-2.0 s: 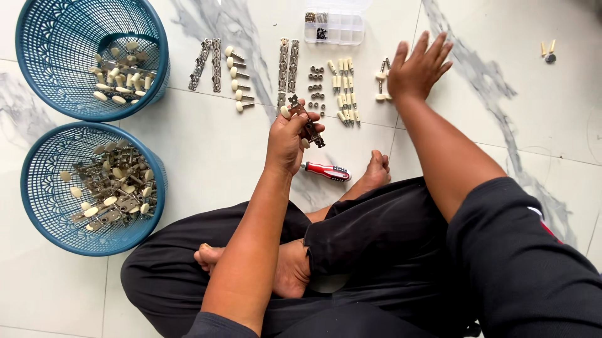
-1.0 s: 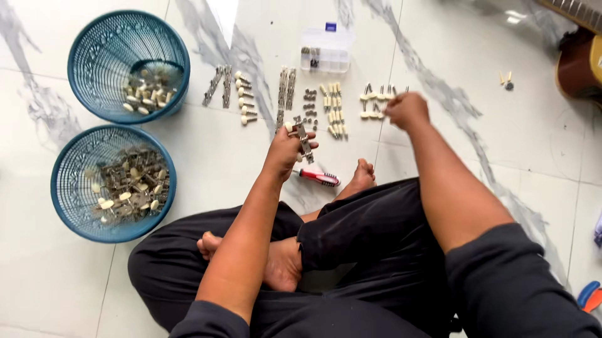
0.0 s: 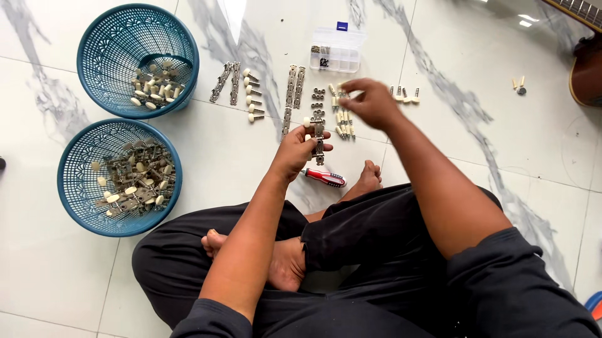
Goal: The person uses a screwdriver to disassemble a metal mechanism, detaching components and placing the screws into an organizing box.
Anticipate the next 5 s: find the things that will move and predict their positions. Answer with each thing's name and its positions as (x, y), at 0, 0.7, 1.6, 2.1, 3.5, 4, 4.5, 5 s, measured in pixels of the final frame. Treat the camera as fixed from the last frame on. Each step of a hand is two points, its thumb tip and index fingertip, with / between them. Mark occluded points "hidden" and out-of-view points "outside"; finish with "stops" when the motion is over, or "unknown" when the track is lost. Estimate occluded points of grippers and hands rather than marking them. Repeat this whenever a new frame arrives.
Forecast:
metal guitar tuner plate assembly: (319, 140) (322, 150) (328, 136) (326, 133) hidden (331, 128) (327, 130) (322, 133)
left hand: (314, 143)/(321, 129) (322, 142)/(325, 136) (325, 141)/(327, 126) (323, 140)/(324, 122) (326, 145)/(329, 130) (324, 146)/(331, 129) (324, 143)/(328, 127) (317, 133)/(319, 122)
right hand: (338, 103)/(341, 90) (314, 133)/(312, 125) (333, 99)/(322, 108) (327, 102)/(318, 107) (317, 115)/(321, 136) (318, 117)/(321, 135) (308, 113)/(309, 135) (326, 106)/(322, 115)

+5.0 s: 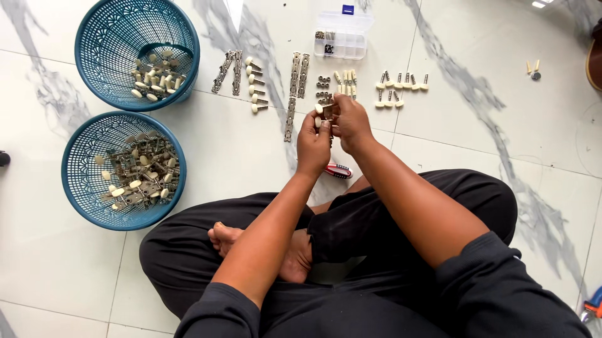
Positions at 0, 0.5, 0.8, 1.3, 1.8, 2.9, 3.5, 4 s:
metal guitar tuner plate assembly: (329, 120) (326, 132) (311, 118) (293, 118) (299, 113) (315, 119) (316, 123) (320, 127)
red and white screwdriver: (337, 170) (337, 170) (337, 170) (337, 170) (337, 170) (321, 167) (364, 153) (339, 151)
tuning peg with cream knob: (320, 108) (306, 81) (297, 64) (269, 64) stops
left hand: (324, 121)/(326, 109) (322, 123)/(325, 113) (310, 127)/(309, 117) (297, 129)/(293, 121) (300, 120)/(298, 114) (307, 115)/(313, 102) (306, 117)/(317, 108) (310, 123)/(321, 113)
right hand: (333, 92)/(329, 101) (319, 108)/(316, 104) (299, 69)/(300, 67) (275, 66)/(275, 66) (279, 50)/(276, 51) (319, 182)/(330, 162) (350, 146)/(353, 149) (334, 161)/(335, 144)

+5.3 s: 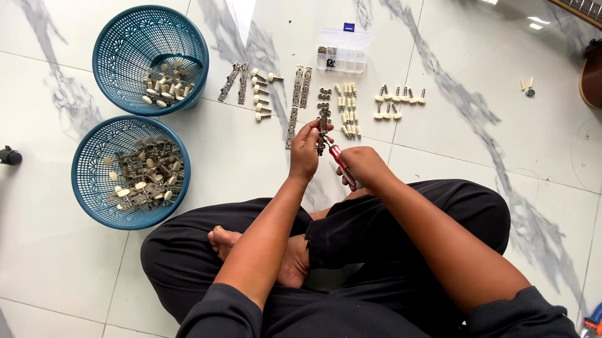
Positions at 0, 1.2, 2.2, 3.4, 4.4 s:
red and white screwdriver: (340, 161) (352, 141) (352, 136) (341, 127) (345, 127)
right hand: (342, 159)/(336, 169) (337, 137)/(351, 144) (339, 133)/(348, 137) (339, 128)/(356, 110) (351, 121)/(366, 106)

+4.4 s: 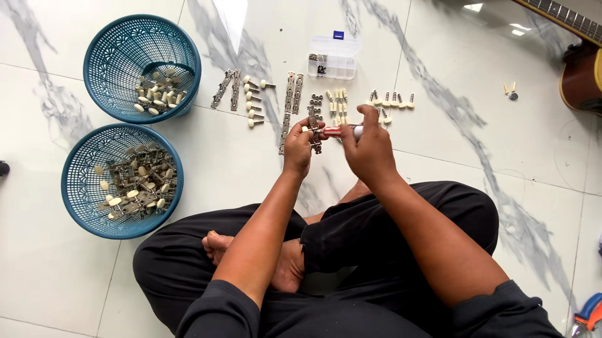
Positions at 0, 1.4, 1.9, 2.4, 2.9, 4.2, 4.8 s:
right hand: (345, 126)/(359, 111) (343, 132)/(361, 108) (347, 138)/(354, 109) (331, 134)/(349, 106) (349, 138)/(350, 120) (349, 138)/(352, 124) (344, 123)/(353, 129)

